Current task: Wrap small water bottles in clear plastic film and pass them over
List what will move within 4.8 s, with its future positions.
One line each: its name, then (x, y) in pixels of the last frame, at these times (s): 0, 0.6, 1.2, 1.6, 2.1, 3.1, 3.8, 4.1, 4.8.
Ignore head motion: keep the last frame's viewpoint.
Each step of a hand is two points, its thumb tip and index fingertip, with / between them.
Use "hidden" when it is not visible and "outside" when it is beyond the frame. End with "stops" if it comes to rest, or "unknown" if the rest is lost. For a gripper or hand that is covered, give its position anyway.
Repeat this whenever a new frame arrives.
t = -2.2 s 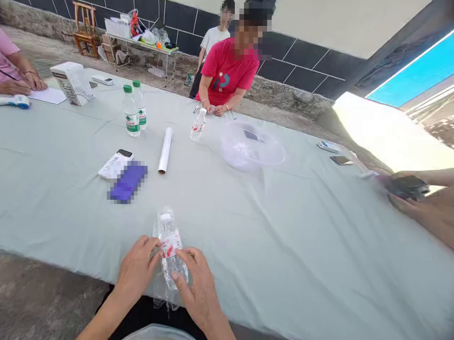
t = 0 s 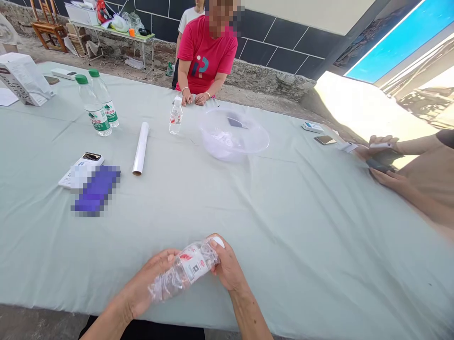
small water bottle with red and white label: (186, 268) (196, 139) (199, 99) stops
small water bottle with red and white label: (175, 115) (175, 115) (175, 115) (174, 127) (155, 205) (164, 215) stops
clear plastic film piece: (184, 269) (195, 139) (199, 99) stops
clear plastic film piece: hidden hidden hidden hidden hidden hidden (205, 230) (180, 258) (172, 265)
clear plastic film piece: hidden hidden hidden hidden hidden hidden (193, 213) (191, 225) (234, 170)
left hand: (173, 253)/(182, 257) (177, 211)/(183, 211) (177, 213)/(182, 206) (169, 207)/(171, 197) (135, 194)/(146, 183) (149, 199)/(173, 208) (152, 257)/(157, 245) (182, 270)/(178, 252) (173, 265)/(171, 263)
right hand: (210, 237)/(208, 251) (192, 150)/(196, 148) (180, 103)/(181, 98) (175, 118)/(176, 116) (156, 209)/(158, 194) (220, 137)/(222, 138) (205, 221)/(203, 225) (185, 256)/(182, 257) (249, 139)/(240, 146)

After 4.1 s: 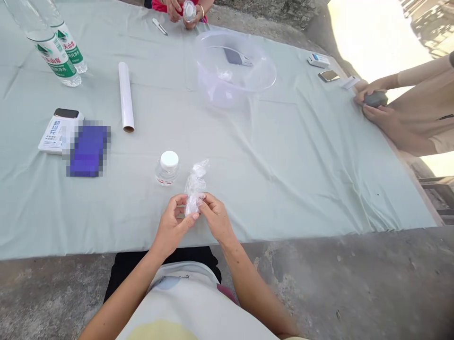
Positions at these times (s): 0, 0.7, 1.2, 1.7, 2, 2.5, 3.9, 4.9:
clear plastic film piece: (192, 202) (185, 209) (186, 206) (199, 207) (200, 203) (205, 204) (212, 229) (201, 217)
clear plastic film piece: (198, 174) (241, 107) (230, 80) stops
left hand: (196, 211)/(189, 199) (186, 209)/(184, 208) (185, 203)/(184, 205) (193, 206)/(190, 207) (185, 208)/(183, 208) (195, 216)/(196, 214) (203, 207)/(199, 209) (195, 211)/(192, 215)
right hand: (197, 199)/(193, 202) (267, 55)/(250, 73) (207, 146)/(202, 140) (219, 197)/(219, 201) (232, 195)/(232, 198) (210, 200)/(213, 188) (206, 211)/(206, 214) (214, 204)/(210, 207)

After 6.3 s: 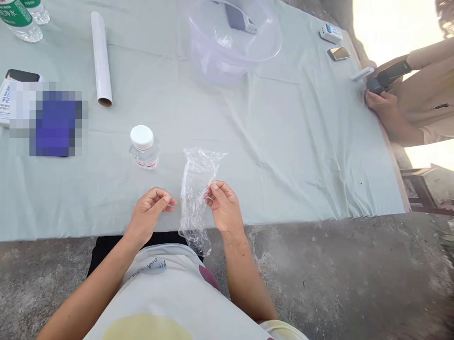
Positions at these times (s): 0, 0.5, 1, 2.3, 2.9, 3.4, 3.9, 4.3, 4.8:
small water bottle with red and white label: (145, 148) (145, 148) (145, 148) (146, 130) (175, 183) (170, 183) (171, 185) (149, 189) (139, 189)
clear plastic film piece: (198, 194) (190, 198) (189, 190) (152, 203) (150, 192) (143, 198) (143, 198) (121, 210) (116, 211)
left hand: (170, 196)/(170, 202) (186, 198)/(185, 202) (150, 188)/(147, 194) (171, 226)/(175, 197) (172, 215)/(164, 173) (143, 214)/(137, 186) (127, 206)/(135, 191) (118, 161)/(128, 153) (122, 154)/(122, 157)
right hand: (212, 184)/(209, 190) (180, 212)/(182, 212) (222, 185)/(219, 196) (134, 145)/(147, 121) (169, 188)/(173, 178) (158, 188)/(178, 167) (185, 181)/(184, 183) (143, 212)/(145, 192) (112, 229)/(122, 221)

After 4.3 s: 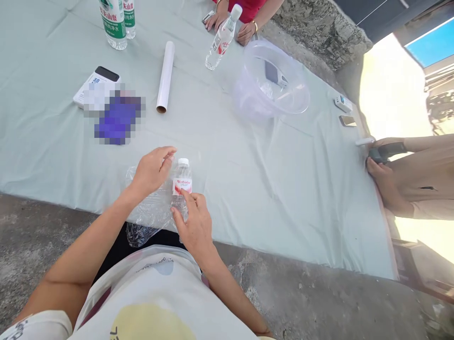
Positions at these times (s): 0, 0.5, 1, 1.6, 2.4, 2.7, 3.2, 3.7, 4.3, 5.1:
small water bottle with red and white label: (182, 189) (170, 186) (163, 191) (161, 190) (230, 170) (213, 178) (198, 188) (197, 194) (196, 189) (199, 200)
clear plastic film piece: (160, 200) (153, 200) (149, 193) (148, 189) (232, 168) (217, 177) (202, 185) (205, 188) (202, 185) (206, 197)
left hand: (172, 158)/(177, 153) (170, 152)/(169, 155) (166, 157)/(163, 154) (111, 147)/(108, 141) (195, 149)/(199, 144) (188, 162)/(188, 161) (203, 194)/(186, 173) (189, 210)/(189, 182) (178, 201)/(192, 190) (181, 212)/(195, 193)
right hand: (176, 207)/(180, 190) (146, 215)/(152, 211) (139, 219)/(146, 222) (166, 205)/(172, 184) (230, 188)/(233, 175) (199, 208)/(197, 199) (213, 202)/(204, 194) (208, 177)/(212, 172) (247, 174)/(243, 178) (247, 173)/(242, 169)

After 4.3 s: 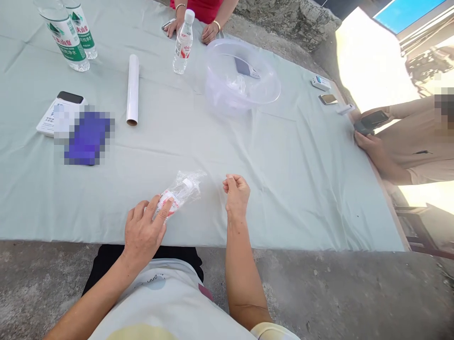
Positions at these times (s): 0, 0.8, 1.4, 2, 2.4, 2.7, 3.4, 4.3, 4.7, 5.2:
small water bottle with red and white label: (174, 199) (178, 211) (175, 188) (185, 129) (198, 81) (194, 74) (196, 25) stops
clear plastic film piece: (177, 195) (184, 207) (176, 187) (185, 129) (198, 81) (194, 74) (196, 25) stops
clear plastic film piece: hidden hidden hidden hidden hidden hidden (267, 43) (168, 131) (163, 131) (163, 130)
translucent purple plastic basin: (242, 76) (242, 76) (242, 76) (242, 76) (242, 76) (242, 76) (242, 76) (242, 76) (239, 83) (244, 94)
left hand: (158, 215)/(170, 201) (162, 226)/(172, 204) (149, 179)/(149, 186) (174, 146)/(168, 129) (168, 150)/(169, 142) (169, 151)/(170, 143) (170, 151)/(172, 145) (163, 145)/(162, 142) (159, 145)/(158, 142) (155, 143)/(154, 142)
right hand: (227, 174)/(224, 179) (223, 175)/(219, 171) (193, 186)/(198, 169) (207, 133)/(206, 143) (199, 97)/(210, 95) (195, 93)/(198, 89) (277, 27)/(267, 50) (217, 85)/(222, 72) (228, 105)/(229, 102) (178, 35)/(181, 11)

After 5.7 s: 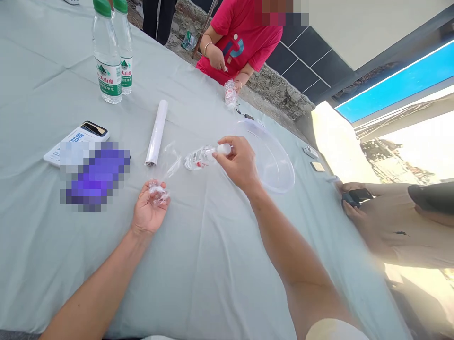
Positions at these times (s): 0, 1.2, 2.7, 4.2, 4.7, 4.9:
small water bottle with red and white label: (206, 157) (197, 224) (197, 224) (258, 292) (199, 267) (199, 263)
clear plastic film piece: (165, 175) (202, 294) (194, 262) (178, 276) (173, 266) (177, 274)
left hand: (160, 192)/(153, 187) (175, 301)/(160, 293) (183, 282)/(178, 280) (181, 296)/(187, 257) (175, 301)/(180, 258) (174, 292)/(176, 266)
right hand: (215, 153)/(216, 145) (226, 305)/(217, 304) (183, 284)/(185, 264) (274, 285)/(242, 267) (213, 258)/(214, 243) (218, 259)/(220, 249)

